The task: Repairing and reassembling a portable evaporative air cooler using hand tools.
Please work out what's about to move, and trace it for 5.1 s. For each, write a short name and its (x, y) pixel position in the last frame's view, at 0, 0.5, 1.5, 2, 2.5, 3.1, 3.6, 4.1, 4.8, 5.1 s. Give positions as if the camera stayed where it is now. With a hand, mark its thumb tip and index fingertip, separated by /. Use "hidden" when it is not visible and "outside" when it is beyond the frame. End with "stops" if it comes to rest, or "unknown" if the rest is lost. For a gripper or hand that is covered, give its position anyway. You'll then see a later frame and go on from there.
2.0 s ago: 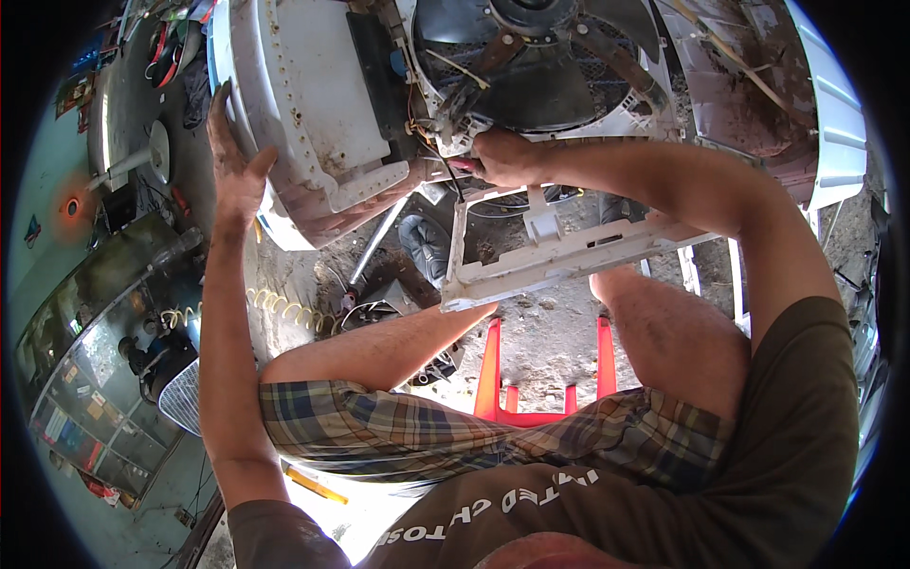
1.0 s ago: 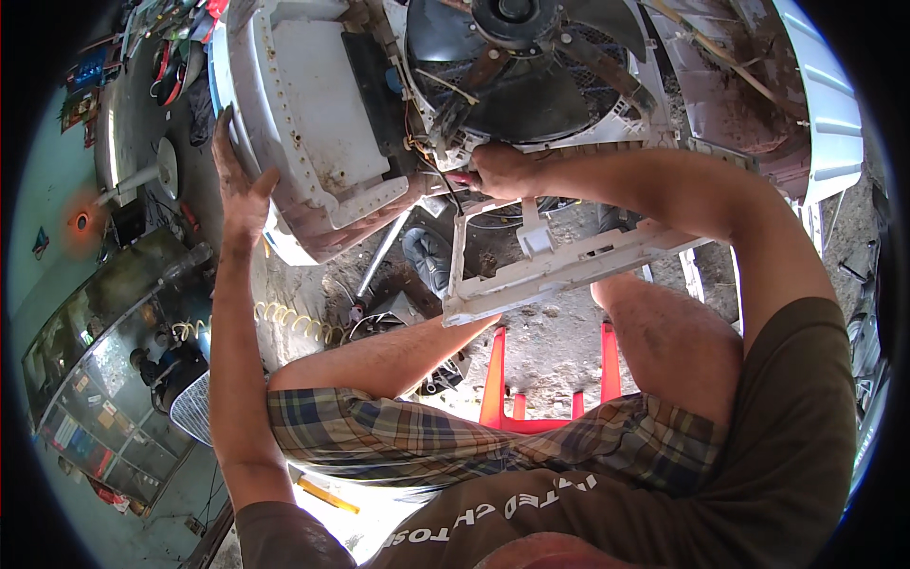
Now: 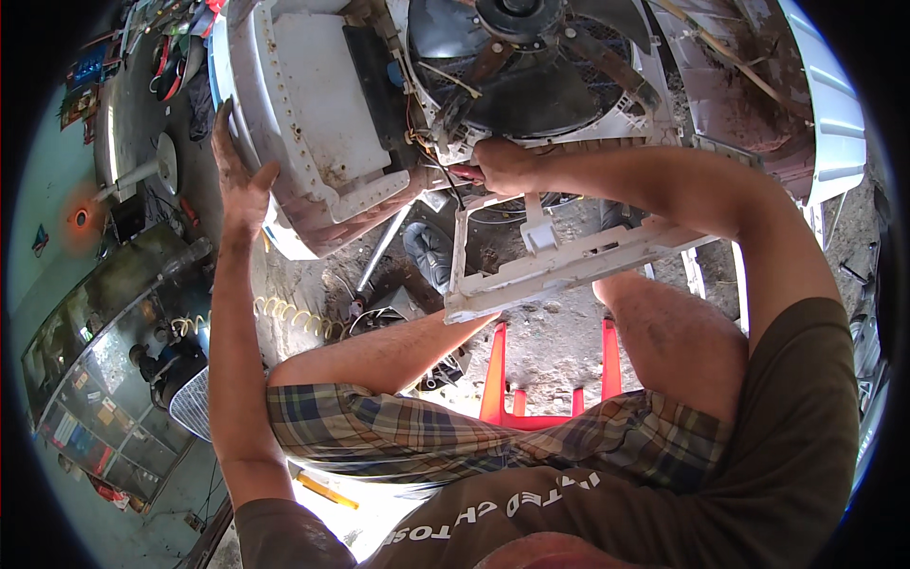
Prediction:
left hand: (273, 162)/(230, 103) (274, 162)/(230, 103) (274, 166)/(232, 102) (271, 166)/(229, 103) (271, 166)/(229, 102) (273, 161)/(230, 102) (276, 159)/(231, 99) (274, 166)/(231, 106) (449, 188)/(452, 192) (433, 163)/(431, 163)
right hand: (488, 178)/(488, 174) (485, 181)/(490, 170) (483, 183)/(494, 174) (488, 179)/(493, 173) (489, 178)/(493, 172) (492, 176)/(491, 174) (486, 177)/(477, 173) (447, 176)/(472, 186) (464, 184)/(459, 181) (486, 188)/(481, 187)

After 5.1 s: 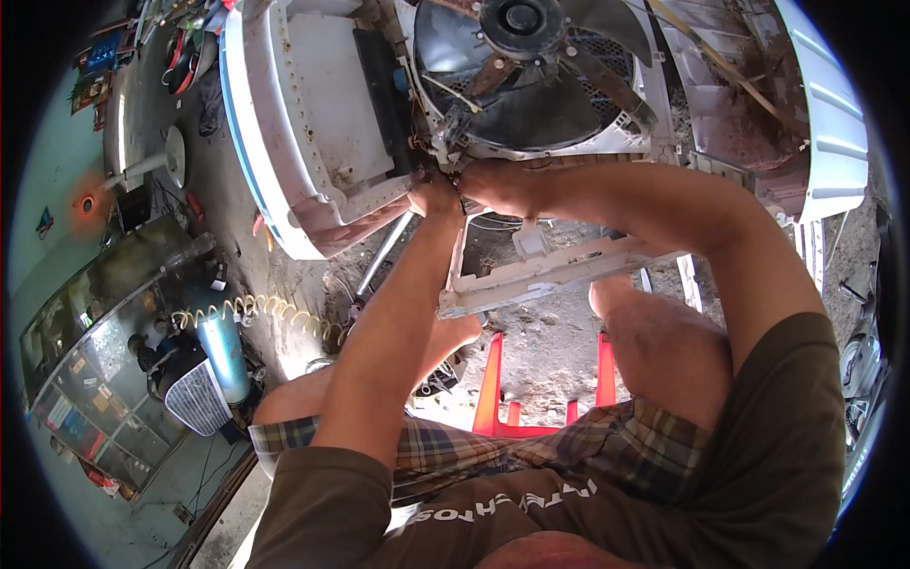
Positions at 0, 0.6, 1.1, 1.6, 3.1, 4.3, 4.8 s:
red-handled screwdriver: (459, 179) (454, 178) (437, 181) (461, 176) (449, 175) stops
right hand: (477, 199)/(472, 197) (482, 196)/(484, 195) (485, 202)/(484, 203) (494, 195)/(493, 196) (470, 188)/(463, 180) stops

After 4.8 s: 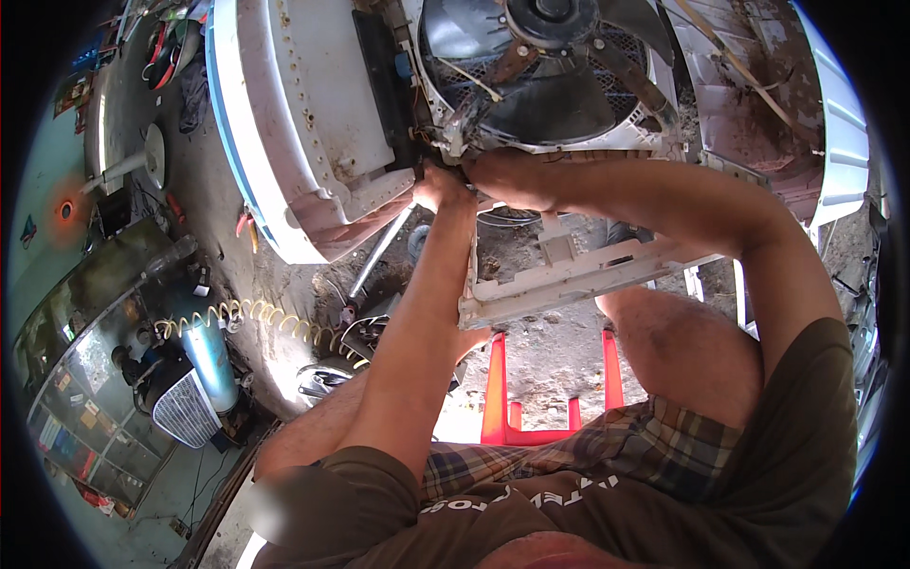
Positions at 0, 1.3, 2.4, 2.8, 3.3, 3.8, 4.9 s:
red-handled screwdriver: (459, 171) (459, 166) (630, 42) (602, 65) (607, 69) (599, 55) (570, 77)
white portable air cooler: (431, 98) (431, 98) (422, 87) (423, 100) (423, 104) (419, 98) (414, 87)
blue hinged cooler lid: (226, 132) (226, 132) (226, 132) (226, 132) (226, 132) (231, 167) (198, 169)
left hand: (425, 155)/(429, 153) (435, 165)/(438, 160) (240, 185)/(282, 164) (269, 207)/(314, 185) (271, 211)/(303, 189) (248, 228)/(262, 207) (236, 245)/(245, 219)
right hand: (485, 188)/(472, 176) (476, 181)/(485, 165) outside/(575, 7) (541, 7)/(544, 23) (556, 39)/(562, 37) (558, 55)/(563, 53) (533, 97)/(556, 94)

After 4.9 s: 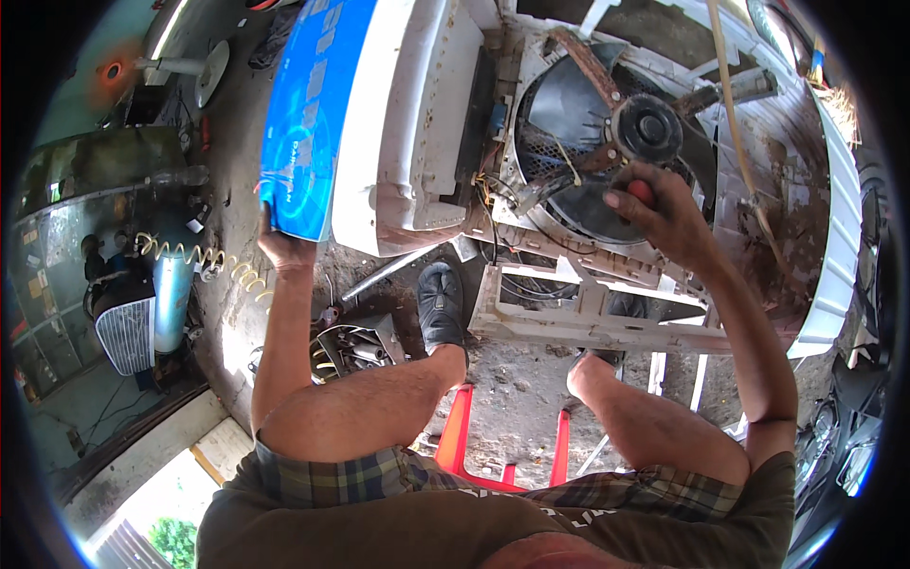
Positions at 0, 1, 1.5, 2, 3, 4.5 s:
red-handled screwdriver: (640, 195) (464, 236) (386, 205) (642, 48) hidden hidden
white portable air cooler: (505, 142) (428, 168) (384, 191) (530, 161) (596, 113) (587, 112)
blue hinged cooler lid: (313, 107) (196, 219) (320, 111) hidden hidden hidden
left hand: (267, 200)/(285, 180) (229, 211)/(237, 179) (180, 210)/(201, 168) (76, 194)/(85, 98) (494, 180)/(485, 167) (496, 166)/(497, 185)
right hand: (608, 199)/(621, 203) (439, 265)/(431, 151) (383, 231)/(337, 135) (517, 36)/outside unknown

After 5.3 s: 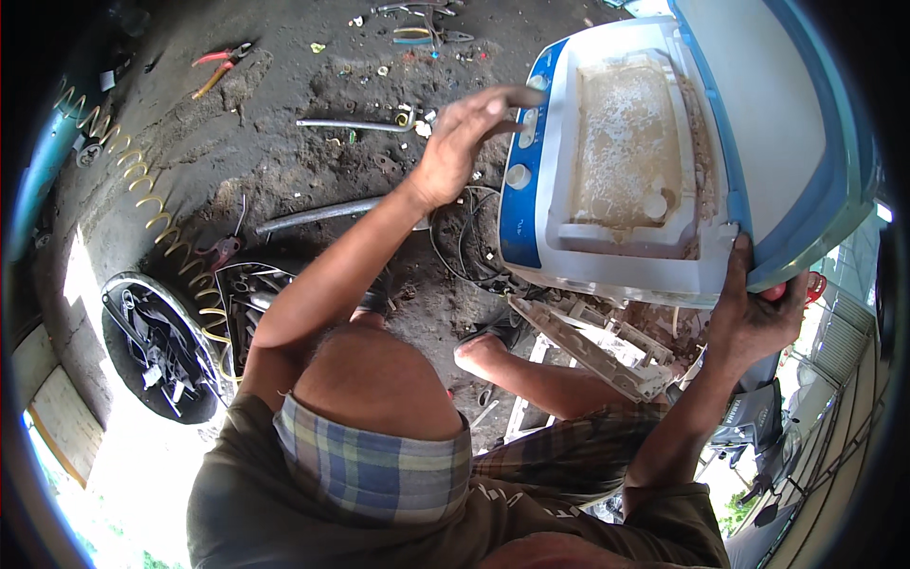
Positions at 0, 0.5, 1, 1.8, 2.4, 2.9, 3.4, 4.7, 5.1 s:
red-handled screwdriver: (772, 292) (795, 307) (814, 342) (797, 471) (771, 457) hidden hidden (643, 529) (656, 484)
white portable air cooler: (626, 188) (656, 197) (688, 255) (734, 412) (698, 390) (707, 388) (710, 398) (669, 413) (675, 437)
blue hinged cooler lid: (775, 121) (807, 148) (840, 222) (852, 379) (770, 331) (810, 343) (815, 351) (739, 364) (751, 398)
left hand: (498, 102)/(529, 99) (533, 191)/(547, 128) (560, 195)/(626, 192) (610, 386)/(683, 377) (612, 401)/(682, 401) (660, 407)/(718, 376) (752, 501)/(778, 455) (691, 388)/(706, 359) (687, 423)/(693, 411)
right hand: (744, 237)/(779, 235) (778, 254)/(803, 260) (806, 304)/(821, 319) (802, 449)/(803, 458) (773, 440)/(778, 439) (773, 448)/(777, 448) (766, 457)/(774, 454) (666, 532)/(661, 517) (646, 503)/(644, 472)

